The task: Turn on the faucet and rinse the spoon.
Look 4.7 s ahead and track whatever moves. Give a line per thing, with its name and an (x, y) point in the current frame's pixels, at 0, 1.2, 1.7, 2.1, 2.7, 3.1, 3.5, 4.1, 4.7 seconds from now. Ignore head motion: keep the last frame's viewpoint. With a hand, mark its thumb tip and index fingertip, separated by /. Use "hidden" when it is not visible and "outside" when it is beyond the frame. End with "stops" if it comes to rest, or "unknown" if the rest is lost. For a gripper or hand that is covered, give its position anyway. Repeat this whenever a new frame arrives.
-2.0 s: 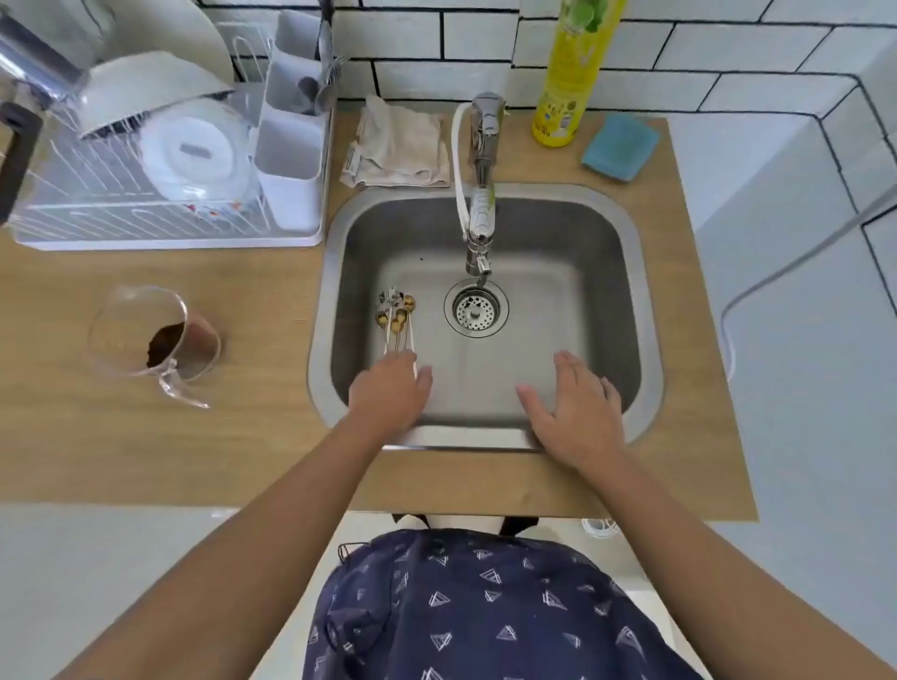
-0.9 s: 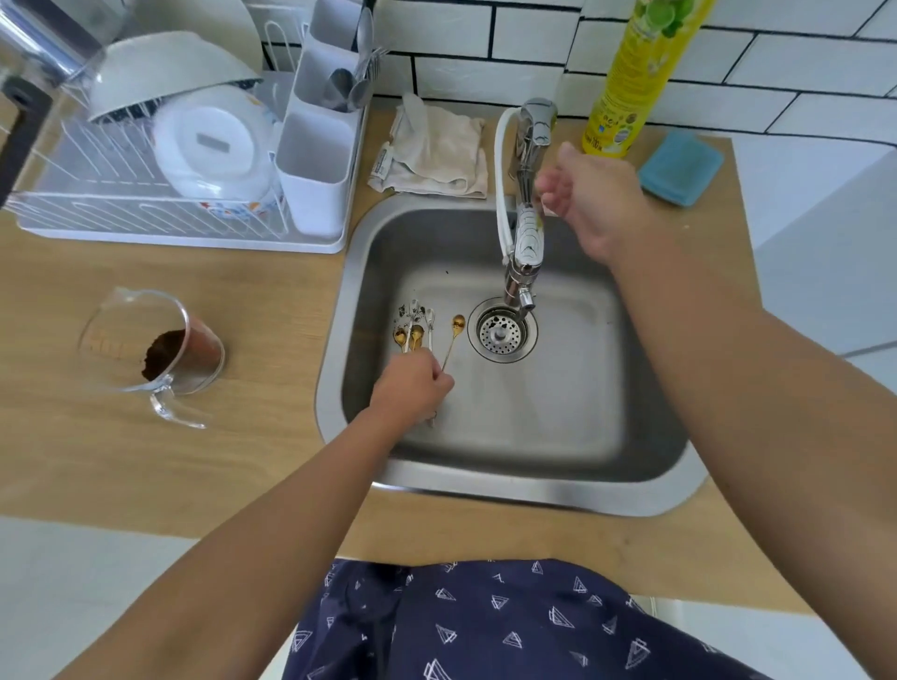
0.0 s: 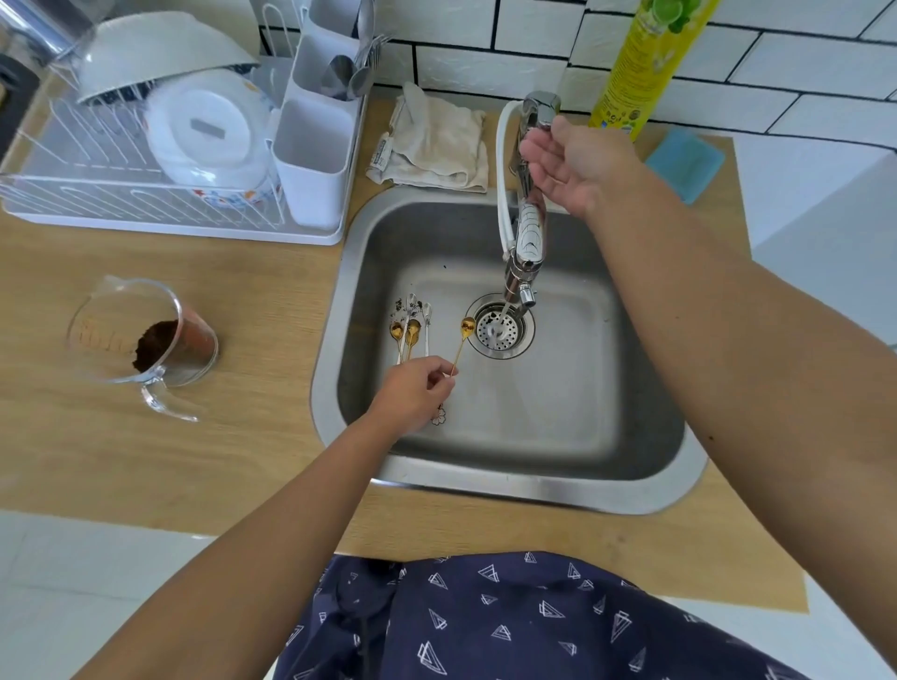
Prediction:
small gold spoon with flower end: (454, 369) (474, 369) (478, 365) (473, 363) (473, 358) (472, 354) (479, 350) (552, 323) (551, 338)
left hand: (449, 375)/(455, 369) (467, 384)/(473, 388) (466, 379)/(471, 385) (458, 371)/(471, 385) (466, 368)/(472, 382) (465, 361)/(465, 378) (467, 352)/(466, 374) (513, 327)/(520, 323) (510, 324)/(519, 338)
right hand: (555, 124)/(540, 132) (492, 329)/(485, 328) (493, 323)/(482, 326) (486, 326)/(483, 328) (486, 330)/(487, 319) (483, 326)/(482, 323) (490, 318)/(482, 317) (582, 315)/(577, 308) (588, 335)/(584, 328)

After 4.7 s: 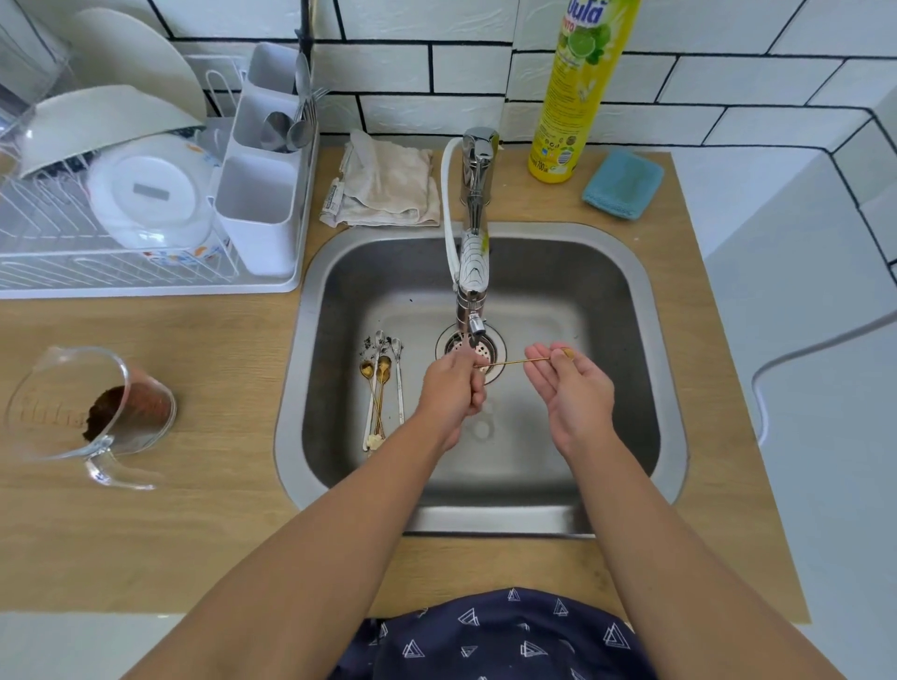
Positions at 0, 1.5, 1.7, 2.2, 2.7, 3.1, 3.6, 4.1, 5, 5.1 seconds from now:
small gold spoon with flower end: (516, 362) (460, 372) (440, 381) (425, 384) (422, 391) (423, 396) (421, 378) (414, 389) (429, 379) (442, 373)
left hand: (475, 351)/(485, 365) (433, 380)/(435, 399) (416, 397)/(419, 413) (403, 402)/(390, 413) (404, 403)/(400, 427) (405, 411)/(394, 422) (399, 378)/(403, 387) (398, 394)/(401, 416) (421, 385)/(424, 413) (444, 371)/(448, 397)
right hand: (554, 355)/(549, 348) (431, 376)/(439, 368) (463, 349)/(460, 354) (447, 370)/(458, 347) (448, 359)/(448, 353) (464, 357)/(450, 360) (460, 359)/(454, 355) (459, 354)/(443, 358) (451, 351)/(449, 352) (462, 346)/(458, 356)

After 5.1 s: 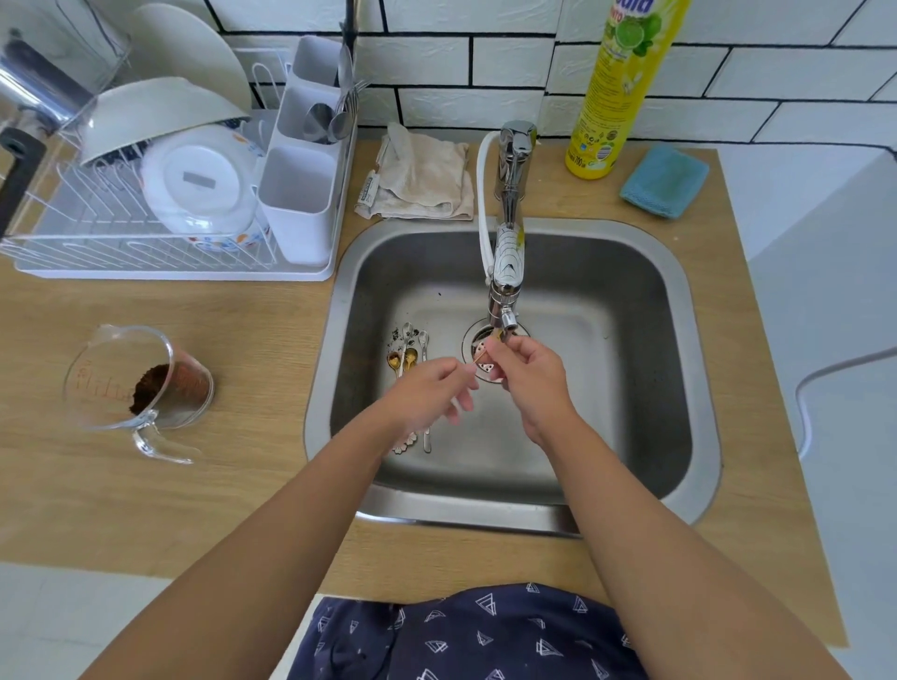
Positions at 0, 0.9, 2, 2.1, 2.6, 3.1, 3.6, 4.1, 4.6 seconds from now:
small gold spoon with flower end: (469, 367) (542, 346) (545, 359) (541, 356) (549, 347) (486, 353) (487, 359) (484, 362) (482, 369)
left hand: (471, 366)/(474, 391) (502, 350)/(514, 356) (506, 355)/(520, 365) (506, 345)/(515, 363) (497, 343)/(510, 357) (458, 365)/(463, 379) (467, 368)/(461, 388) (465, 358)/(468, 396) (453, 388)/(463, 404)
right hand: (490, 341)/(486, 351) (576, 330)/(574, 336) (577, 336)/(579, 346) (574, 336)/(574, 348) (526, 336)/(524, 340) (463, 363)/(463, 362) (499, 336)/(494, 344) (503, 340)/(500, 345) (504, 337)/(509, 330)

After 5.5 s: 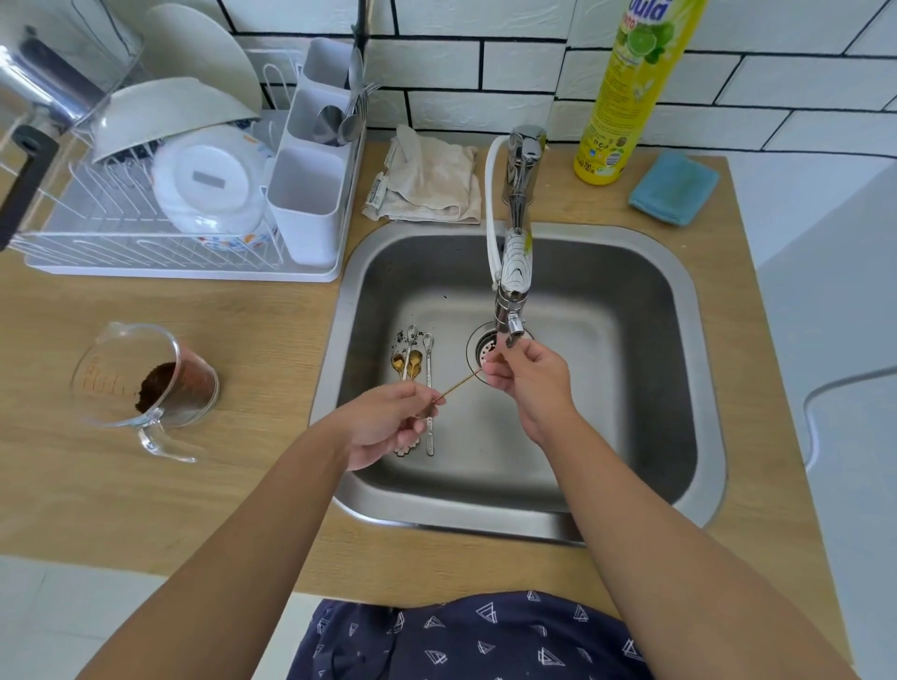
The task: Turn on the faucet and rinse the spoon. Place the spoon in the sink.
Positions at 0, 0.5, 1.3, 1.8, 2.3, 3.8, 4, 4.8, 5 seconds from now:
small gold spoon with flower end: (461, 383) (549, 341) (575, 377) (571, 382) (567, 386) (530, 384) (534, 382) (521, 393) (529, 385)
long silver spoon: (429, 384) (429, 384) (429, 384) (450, 377) (474, 379) (467, 408) (477, 401) (462, 406) (473, 408)
left hand: (431, 401)/(441, 409) (498, 352)/(504, 353) (480, 382)/(471, 392) (429, 401)/(424, 394) (470, 389)/(469, 398) (466, 396)/(460, 409) (470, 391)/(471, 416) (462, 392)/(462, 410) (466, 387)/(472, 411)
right hand: (501, 336)/(495, 352) (568, 327)/(571, 318) (575, 326)/(555, 331) (571, 329)/(550, 331) (535, 348)/(537, 344) (499, 353)/(488, 350) (501, 349)/(496, 360) (483, 364)/(478, 356) (494, 350)/(490, 362)

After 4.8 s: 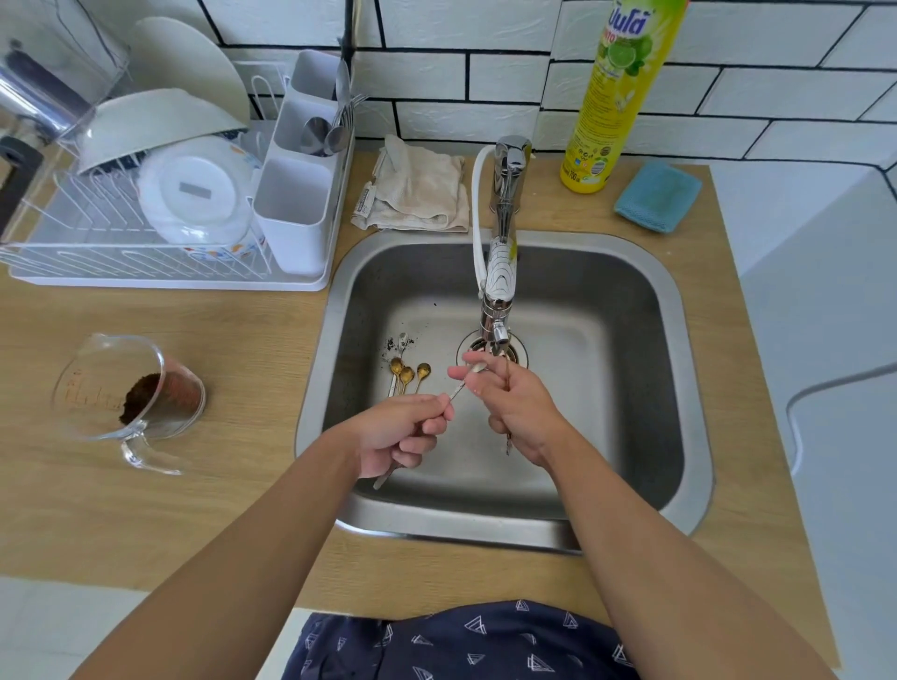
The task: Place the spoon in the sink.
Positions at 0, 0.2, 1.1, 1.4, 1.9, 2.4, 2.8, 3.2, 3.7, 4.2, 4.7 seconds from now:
small gold spoon with flower end: (510, 400) (517, 392) (578, 364) (568, 370) (620, 368) (606, 376) (618, 382) (562, 382) (615, 369) (531, 383) (513, 393)
long silver spoon: (435, 418) (444, 417) (503, 362) (505, 361) (534, 353) (532, 361) (541, 355) (504, 361) (537, 349) (499, 358) (437, 396)
left hand: (450, 399)/(451, 418) (455, 395)/(461, 419) (482, 375)/(481, 396) (499, 363)/(499, 388) (491, 362)/(495, 378) (493, 371)/(492, 386) (499, 353)/(499, 369) (521, 353)/(515, 378) (499, 344)/(507, 365) (474, 364)/(477, 383) (432, 385)/(421, 423)
right hand: (471, 372)/(467, 364) (483, 357)/(479, 369) (556, 321)/(542, 334) (548, 327)/(537, 339) (591, 322)/(590, 338) (580, 327)/(577, 348) (604, 331)/(599, 349) (528, 338)/(537, 356) (596, 323)/(591, 336) (492, 355)/(500, 353) (469, 365)/(477, 368)

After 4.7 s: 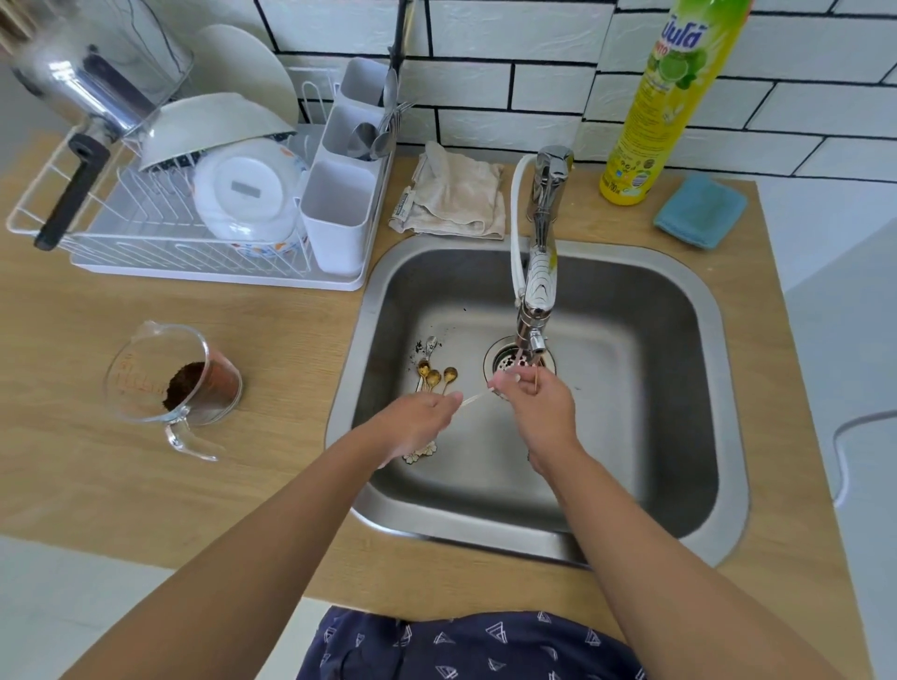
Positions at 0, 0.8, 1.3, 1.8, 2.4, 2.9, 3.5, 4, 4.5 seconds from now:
small gold spoon with flower end: (541, 402) (555, 381) (538, 404) (548, 394) (608, 375) (588, 377) (605, 395) (587, 398) (548, 389)
long silver spoon: (465, 401) (483, 385) (465, 403) (475, 410) (581, 351) (603, 363) (630, 388) (604, 388) (558, 374)
small gold spoon with ornate end: (443, 390) (443, 390) (443, 390) (443, 390) (443, 390) (443, 390) (444, 392) (486, 397) (502, 392)
left hand: (460, 390)/(448, 427) (484, 384)/(495, 396) (467, 399)/(465, 425) (466, 420)/(472, 438) (521, 381)/(522, 382) (552, 401)/(528, 405) (458, 394)/(444, 388) (482, 394)/(488, 399) (501, 394)/(501, 401)
right hand: (498, 372)/(506, 375) (519, 350)/(521, 341) (512, 365)/(499, 365) (528, 356)/(510, 372) (591, 335)/(591, 338) (609, 351)/(580, 356) (617, 349)/(603, 366) (566, 362)/(565, 367) (515, 365)/(510, 375)

